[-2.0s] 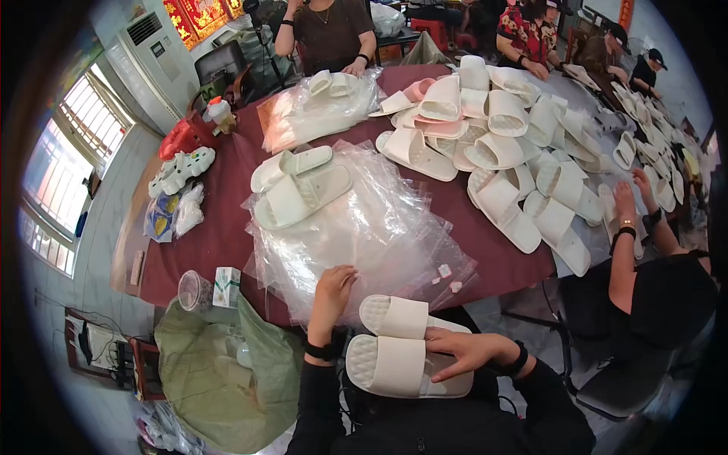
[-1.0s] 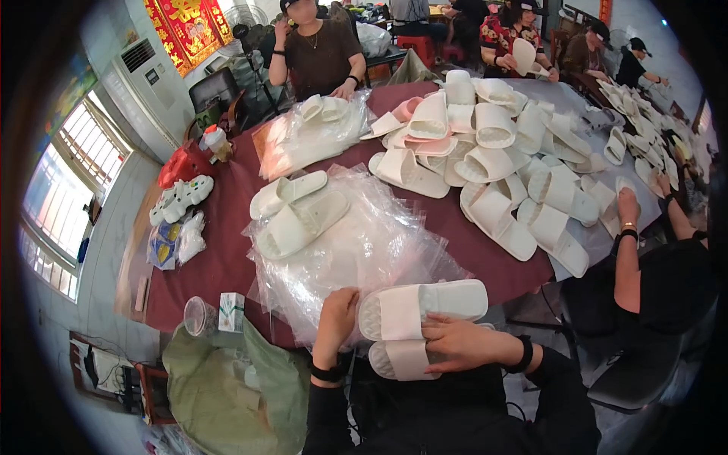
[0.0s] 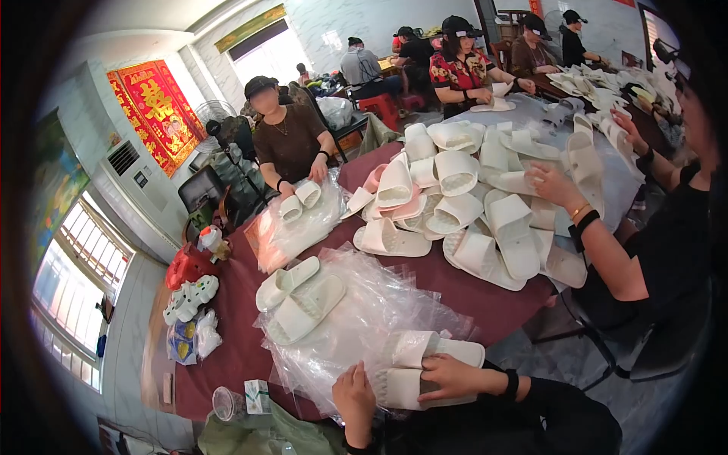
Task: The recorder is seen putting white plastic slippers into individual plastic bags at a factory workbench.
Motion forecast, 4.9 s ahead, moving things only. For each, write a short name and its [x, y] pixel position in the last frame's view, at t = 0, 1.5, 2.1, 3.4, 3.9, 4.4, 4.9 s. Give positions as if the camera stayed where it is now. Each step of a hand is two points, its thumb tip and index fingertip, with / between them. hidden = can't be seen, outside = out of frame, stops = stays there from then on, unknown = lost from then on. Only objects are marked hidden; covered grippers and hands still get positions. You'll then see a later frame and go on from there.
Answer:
pair of white slippers: [428, 369] [390, 313] [414, 301] [437, 335] [444, 336] [454, 311] [346, 382]
clear plastic bag: [375, 341] [390, 328] [415, 324] [434, 340] [442, 342] [466, 316] [364, 368]
left hand: [364, 377]/[362, 365] [395, 387]/[386, 366] [407, 407]/[416, 387] [389, 385]/[393, 372] [432, 401]/[437, 389] [405, 399]/[392, 376] [332, 454]/[294, 454]
right hand: [421, 403]/[425, 384] [390, 342]/[394, 327] [396, 325]/[405, 311] [450, 415]/[492, 398] [444, 382]/[467, 347] [485, 316]/[480, 306] [413, 358]/[409, 338]

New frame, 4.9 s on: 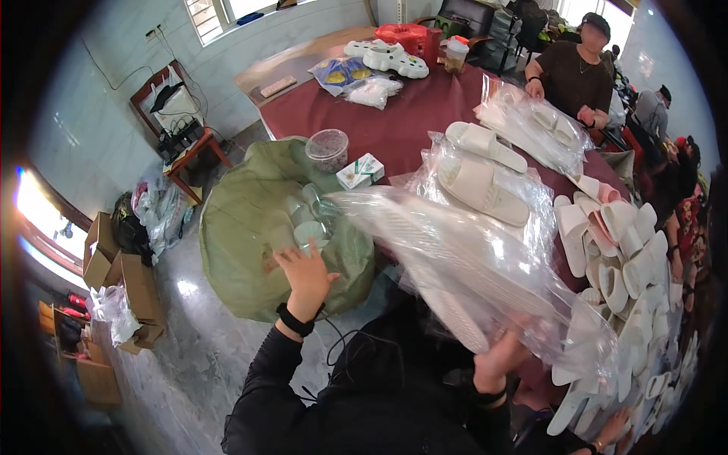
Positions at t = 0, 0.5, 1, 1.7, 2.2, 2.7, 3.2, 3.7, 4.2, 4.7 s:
pair of white slippers: [455, 264] [304, 230] [304, 230] hidden hidden hidden hidden hidden hidden hidden
clear plastic bag: [472, 273] [309, 224] [309, 224] hidden hidden hidden hidden hidden hidden hidden
white slide slipper: [635, 337] [635, 337] [635, 337] [635, 337] [635, 337] [634, 321] [684, 277] [668, 251] [578, 252] [526, 277]
white slide slipper: hidden hidden hidden hidden hidden hidden [644, 275] [604, 245] [579, 276] [579, 276]
left hand: [335, 277]/[315, 241] [339, 285]/[340, 276] [369, 273]/[368, 263] [460, 297]/[474, 277] [463, 300]/[475, 279] [463, 301]/[474, 280] [465, 301]/[476, 279] stops
right hand: [515, 319]/[525, 304] [354, 250]/[352, 238] [417, 279]/[422, 266] [476, 303]/[490, 293] [583, 325]/[600, 331] [610, 334]/[626, 337] [652, 299]/[669, 293] [635, 292]/[640, 271] [552, 301]/[557, 281] [501, 306]/[527, 288]

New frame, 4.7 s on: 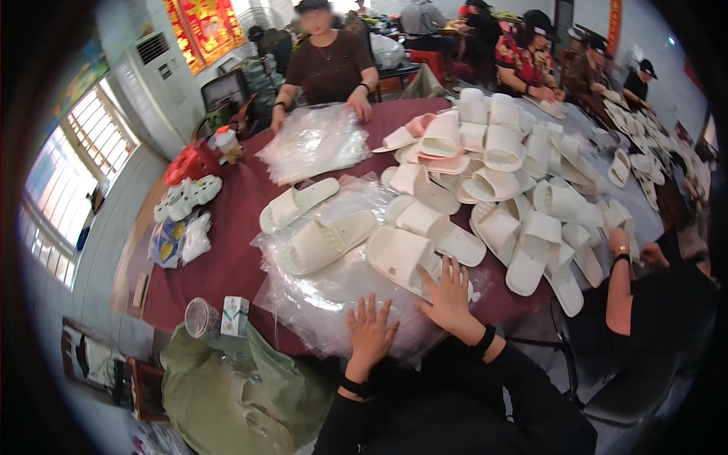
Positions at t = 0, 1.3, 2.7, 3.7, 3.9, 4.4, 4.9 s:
white slide slipper: [412, 264] [415, 271] [404, 270] [425, 379] stops
white slide slipper: [436, 230] [436, 230] [433, 229] [444, 327] [446, 333] [446, 326] [442, 332]
clear plastic bag: [358, 284] [358, 284] [358, 284] [357, 270] [359, 274] [368, 266] [363, 273]
pair of pale greenish-white slippers: [313, 225] [286, 180] [287, 201] stops
left hand: [397, 323]/[388, 301] [272, 194]/[269, 182] [379, 340]/[380, 322] [380, 324]/[376, 319] [378, 316]/[374, 313] [379, 302]/[369, 290] [373, 318]/[381, 301]
right hand: [420, 299]/[422, 269] [392, 327]/[389, 310] [404, 261]/[401, 257] [448, 381]/[423, 357] [449, 386]/[421, 362] [452, 384]/[424, 354] [445, 384]/[421, 360]

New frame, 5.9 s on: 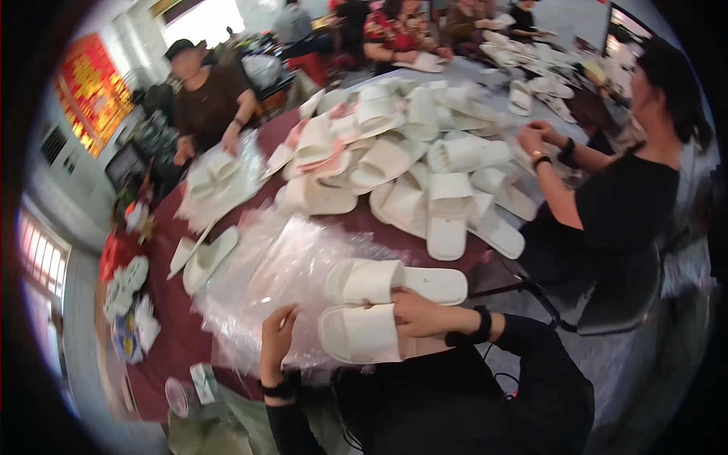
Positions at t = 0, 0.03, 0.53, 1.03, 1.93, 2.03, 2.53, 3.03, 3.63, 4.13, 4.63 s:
white slide slipper: [378, 333] [378, 331] [372, 338] [366, 336] [349, 333] [348, 333] [329, 325] [308, 310] [306, 309] [304, 310] [290, 302]
white slide slipper: [394, 283] [394, 283] [394, 291] [384, 292] [375, 294] [374, 294] [360, 288] [351, 279] [344, 273] [347, 274] [336, 269]
clear plastic bag: [298, 296] [297, 296] [304, 291] [313, 298] [311, 297] [312, 297] [319, 297] [319, 295] [313, 290] stops
left hand: [295, 311]/[299, 305] [293, 314]/[296, 309] [317, 310]/[319, 301] [331, 321]/[335, 308] [288, 287]/[283, 270] [302, 299]/[294, 277] [320, 308]/[308, 277] [283, 321]/[285, 306] [305, 328]/[311, 315] [308, 340]/[300, 326] [319, 349]/[304, 339]
right hand: [391, 328]/[379, 319] [388, 325]/[381, 320] [379, 336]/[372, 325] [368, 332]/[367, 323] [360, 333]/[361, 327] [356, 326]/[355, 319] [356, 329]/[355, 330] [321, 318]/[320, 307] [318, 321]/[314, 301] [336, 350]/[316, 320] [336, 327]/[327, 299]

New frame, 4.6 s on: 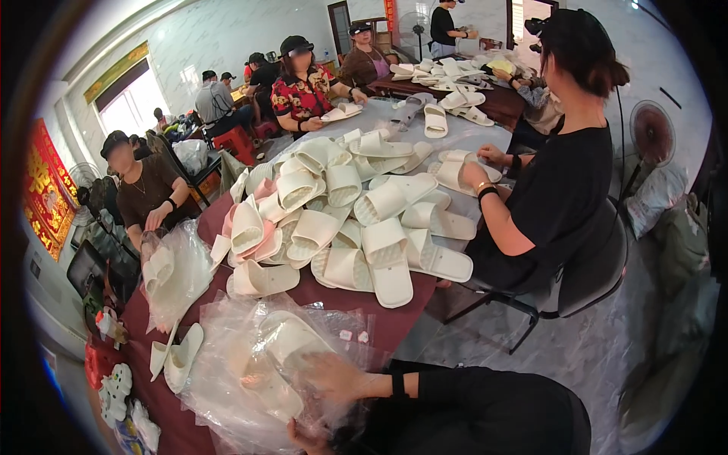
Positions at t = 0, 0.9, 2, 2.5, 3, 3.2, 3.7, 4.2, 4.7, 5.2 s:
white slide slipper: [268, 384] [269, 378] [253, 372] [262, 405] outside outside hidden outside hidden hidden
white slide slipper: [298, 345] [297, 337] [292, 340] [303, 374] outside outside outside outside hidden hidden
clear plastic bag: [287, 370] [290, 363] [285, 372] [297, 398] outside outside outside outside hidden hidden
left hand: [312, 420]/[295, 414] [313, 413]/[303, 400] [272, 399]/[278, 387] [274, 438]/[274, 424] outside outside unknown
right hand: [317, 397]/[299, 374] [325, 388]/[311, 369] [311, 414]/[288, 392] [320, 396]/[302, 378] [351, 325]/[335, 312] [317, 402]/[296, 387] [319, 404]/[299, 390] [316, 406]/[298, 389] [312, 415]/[293, 397] [312, 411]/[292, 395]

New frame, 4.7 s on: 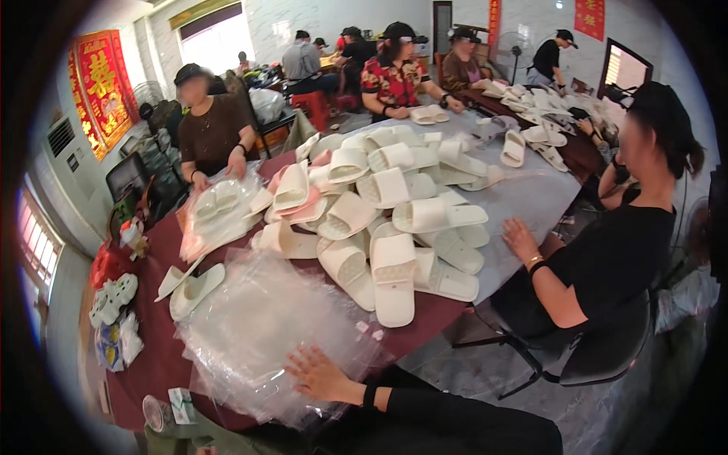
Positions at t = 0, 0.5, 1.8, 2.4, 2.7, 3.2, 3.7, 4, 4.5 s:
left hand: [216, 451]/[212, 450] [299, 380]/[283, 366] [303, 373]/[286, 360] [267, 335]/[257, 313] [270, 328]/[260, 306] [279, 335]/[268, 316] [292, 371]/[281, 354] [299, 376]/[286, 357] [299, 375]/[287, 357]
right hand: [297, 385]/[288, 362] [299, 382]/[288, 360] [305, 383]/[290, 359] [299, 383]/[291, 361] [298, 384]/[288, 362] [296, 384]/[287, 358] [297, 382]/[291, 347] [301, 370]/[287, 336] [300, 345]/[289, 316]

